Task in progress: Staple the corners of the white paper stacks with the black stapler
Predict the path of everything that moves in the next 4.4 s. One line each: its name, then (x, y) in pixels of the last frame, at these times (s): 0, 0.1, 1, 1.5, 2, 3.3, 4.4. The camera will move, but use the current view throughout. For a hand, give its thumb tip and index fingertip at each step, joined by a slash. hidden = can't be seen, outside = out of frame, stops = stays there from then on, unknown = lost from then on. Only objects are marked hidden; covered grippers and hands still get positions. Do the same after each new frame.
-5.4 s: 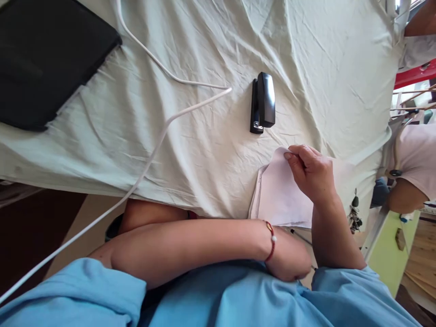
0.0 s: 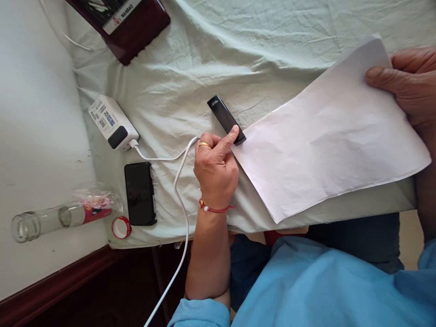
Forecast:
white paper stack: (330, 144) (329, 145) (330, 133) (320, 130) (302, 137) (303, 145) (300, 145)
left hand: (223, 149)/(237, 126) (223, 146)/(235, 125) (229, 157)/(231, 150) (235, 152)/(228, 157) (215, 137)/(211, 161) (210, 137)/(207, 163) (212, 136)/(221, 144)
right hand: (363, 79)/(362, 67) (357, 87)/(356, 76) (369, 69)/(376, 56) (367, 70)/(374, 56) (344, 84)/(356, 71) (377, 63)/(344, 80) (338, 91)/(340, 86)

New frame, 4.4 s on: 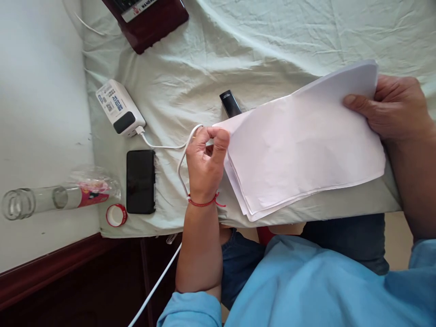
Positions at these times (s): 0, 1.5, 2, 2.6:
left hand: (226, 127)/(230, 138) (224, 129)/(224, 145) (237, 122)/(230, 145) (246, 139)/(236, 141)
right hand: (340, 100)/(341, 96) (344, 98)/(345, 89) (342, 99)/(341, 93) (342, 100)/(340, 92)

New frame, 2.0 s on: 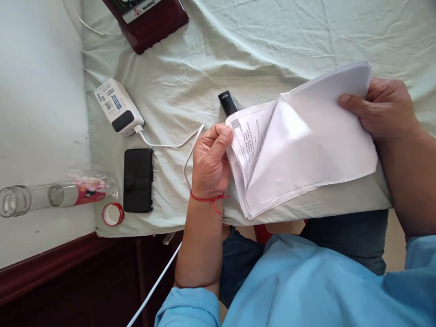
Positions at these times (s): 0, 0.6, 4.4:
white paper stack: (305, 144) (300, 146) (307, 170)
left hand: (234, 121)/(228, 144) (243, 137)/(234, 140) (248, 157)/(249, 147)
right hand: (334, 101)/(334, 96) (334, 102)/(333, 95) (327, 120)/(329, 114)

